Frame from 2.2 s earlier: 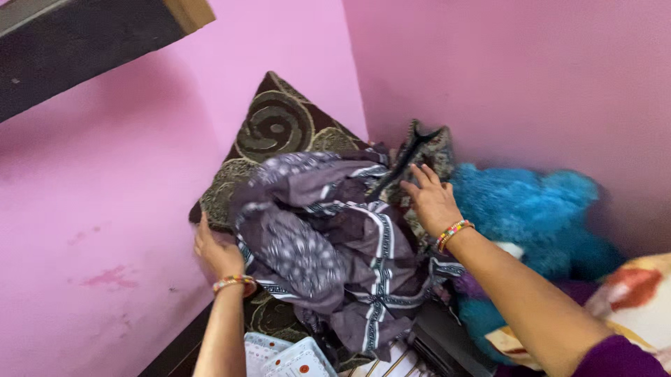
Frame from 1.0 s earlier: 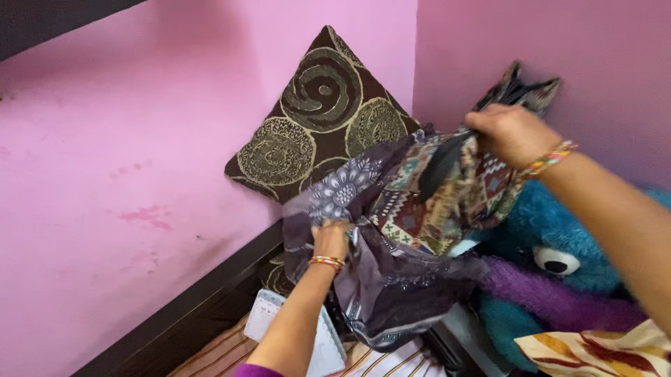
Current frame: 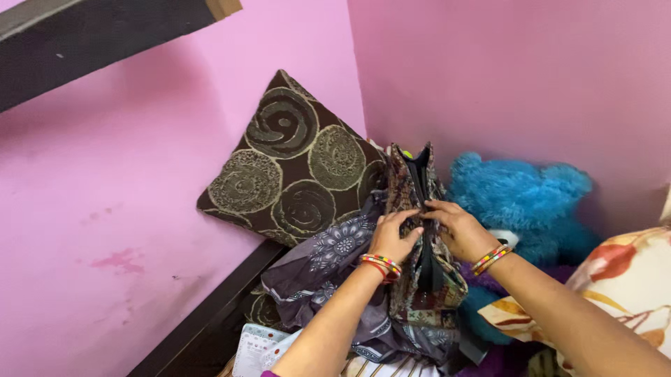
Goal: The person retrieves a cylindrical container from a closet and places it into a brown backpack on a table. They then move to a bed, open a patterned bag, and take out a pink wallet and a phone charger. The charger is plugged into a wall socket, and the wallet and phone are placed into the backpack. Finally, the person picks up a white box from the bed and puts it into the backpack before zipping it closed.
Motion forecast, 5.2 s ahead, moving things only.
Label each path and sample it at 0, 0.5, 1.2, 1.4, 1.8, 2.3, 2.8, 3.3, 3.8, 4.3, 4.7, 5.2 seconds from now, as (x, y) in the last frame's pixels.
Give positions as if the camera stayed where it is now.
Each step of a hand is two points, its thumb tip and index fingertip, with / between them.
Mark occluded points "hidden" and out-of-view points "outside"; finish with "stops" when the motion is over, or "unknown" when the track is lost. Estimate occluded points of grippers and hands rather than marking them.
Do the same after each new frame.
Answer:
patterned tote bag: (423, 241) (429, 241) (418, 236) (429, 240) (433, 239) (402, 238) (428, 246) (426, 247) (406, 243) (429, 242) (428, 240) (423, 234)
coiled white cable: hidden hidden (405, 240) (405, 240) (405, 240) (405, 240) (405, 240) (405, 240) (395, 265) (438, 213) (399, 265) (399, 265)
left hand: (419, 231)/(414, 212) (413, 237)/(414, 205) (392, 234)/(390, 216) (350, 240)/(353, 215) (363, 255)/(363, 222) (368, 253)/(368, 220) (349, 255)/(342, 226) (363, 258)/(361, 247) (356, 263)/(354, 251) (359, 260)/(356, 246) (365, 258)/(360, 237) (367, 261)/(360, 237)
right hand: (441, 233)/(424, 218) (444, 233)/(441, 211) (443, 225)/(454, 215) (521, 236)/(535, 231) (503, 248)/(515, 236) (413, 228)/(403, 222) (492, 246)/(461, 226) (451, 270)/(435, 245) (408, 249)/(407, 248) (453, 209)/(455, 205) (460, 276)/(459, 276) (448, 293)/(448, 290)

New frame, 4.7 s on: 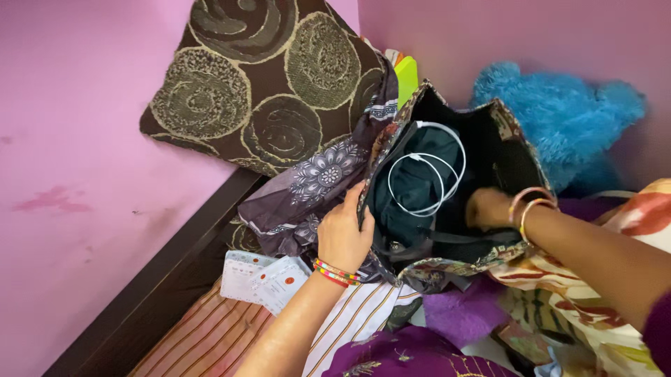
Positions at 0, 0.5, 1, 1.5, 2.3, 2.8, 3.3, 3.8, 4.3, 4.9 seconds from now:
patterned tote bag: (453, 194) (450, 187) (450, 192) (444, 189) (442, 190) (449, 192) (435, 204) (443, 187) stops
pink wallet: hidden hidden hidden hidden (414, 242) (410, 228) (530, 74) (426, 135) (332, 211) (226, 307)
left hand: (368, 211)/(362, 184) (369, 215)/(363, 184) (369, 213)/(362, 185) (366, 214)/(359, 186) (364, 213)/(359, 187) (366, 214)/(359, 186) (372, 213)/(361, 186) (351, 214)/(360, 186) (282, 267)/(273, 232) outside/(145, 344)
right hand: (468, 217)/(467, 215) (447, 227)/(447, 223) (433, 220)/(434, 217) (412, 210)/(412, 201) (442, 225)/(431, 218) (427, 218)/(414, 218) (559, 95)/(546, 77) (460, 148)/(442, 140) (377, 205)/(369, 198) (254, 272)/(250, 248)

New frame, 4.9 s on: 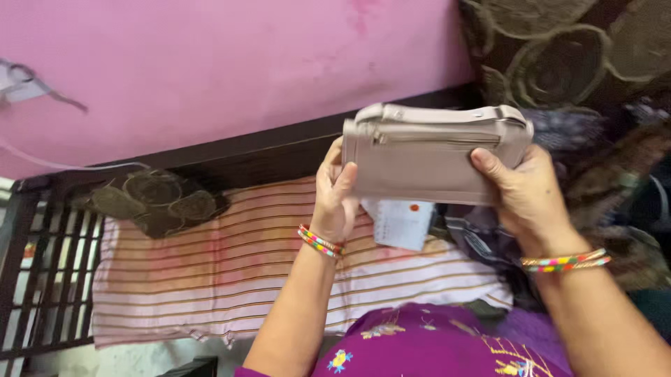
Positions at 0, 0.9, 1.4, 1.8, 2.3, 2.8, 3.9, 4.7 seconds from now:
pink wallet: (435, 157) (253, 191) (191, 241) (129, 270) (93, 319) (44, 376) outside outside
left hand: (358, 168)/(362, 140) (242, 197)/(267, 180) (191, 260)/(205, 232) (147, 287)/(152, 262) (103, 330)/(113, 309) outside/(64, 361) outside outside
right hand: (475, 149)/(472, 134) (278, 241)/(258, 178) (227, 273)/(186, 225) (161, 294)/(119, 274) (87, 295)/(75, 284) (25, 358)/(7, 345) outside outside

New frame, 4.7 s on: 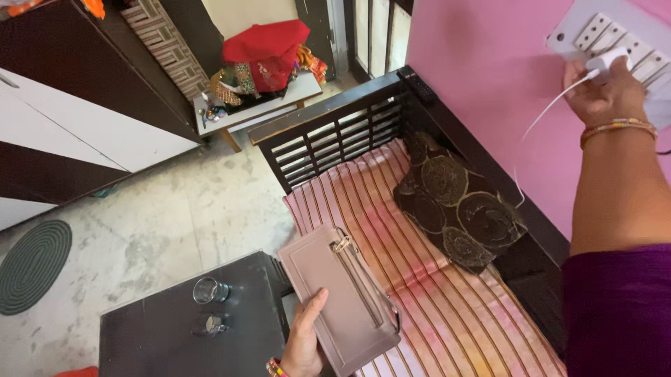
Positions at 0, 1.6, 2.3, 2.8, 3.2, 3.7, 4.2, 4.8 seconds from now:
pink wallet: (339, 298) (326, 299) outside outside outside outside outside outside
white charger with cable: (606, 62) (415, 77) outside outside outside outside outside outside
left hand: (319, 293)/(327, 283) (278, 302)/(319, 270) outside/(307, 338) outside outside outside outside outside
right hand: (624, 62)/(590, 62) outside (38, 271)/outside outside (389, 364)/(384, 345) outside outside outside

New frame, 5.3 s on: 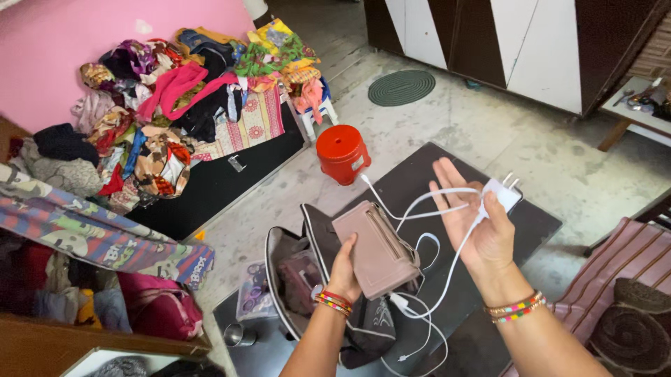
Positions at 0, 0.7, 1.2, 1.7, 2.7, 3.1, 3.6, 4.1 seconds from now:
pink wallet: (375, 249) (309, 259) (287, 268) (244, 267) (242, 257) (257, 259) (272, 256) (308, 241)
white charger with cable: (500, 198) (440, 166) (372, 143) (341, 164) (324, 221) (365, 243) hidden hidden
brown backpack: (320, 285) (320, 285) (320, 285) (320, 285) (320, 285) (320, 285) (338, 234) (336, 239)
left hand: (354, 234)/(375, 234) (286, 248)/(303, 243) (265, 260)/(280, 254) (228, 273)/(242, 256) (223, 259)/(240, 240) (235, 261)/(254, 244) (249, 256)/(269, 243) (288, 239)/(302, 233)
right hand: (493, 198)/(478, 208) (417, 168)/(425, 172) (347, 151)/(360, 145) (327, 166)/(342, 162) (315, 225)/(326, 220) (355, 251)/(371, 240) (385, 254)/(400, 244) (359, 241)/(357, 231)

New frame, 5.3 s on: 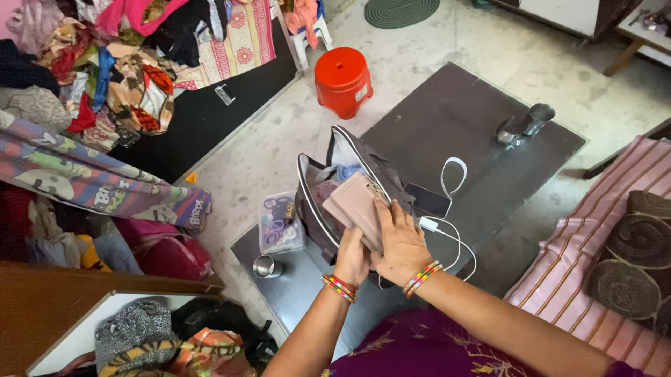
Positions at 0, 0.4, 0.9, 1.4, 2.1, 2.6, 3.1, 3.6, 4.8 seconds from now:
pink wallet: (359, 207) (361, 219) (387, 193) (389, 169) (375, 155) (378, 136) (379, 177) (387, 187) (411, 217)
blue smartphone: (427, 200) (427, 200) hidden hidden hidden hidden (445, 131) (470, 167) (441, 196)
left hand: (359, 224)/(366, 210) (354, 231)/(358, 220) (334, 223)/(350, 208) (357, 190)/(370, 182) (355, 176)/(359, 169) (365, 165)/(359, 154) (356, 197)/(353, 187) (365, 204)/(362, 199) (398, 206)/(401, 210)
right hand: (374, 256)/(383, 198) (390, 224)/(392, 204) (430, 189)/(416, 187) (423, 190)/(416, 185) (416, 195)/(419, 182) (397, 165)/(401, 143) (438, 130)/(442, 122) (478, 147)/(442, 156) (445, 171)/(442, 176)

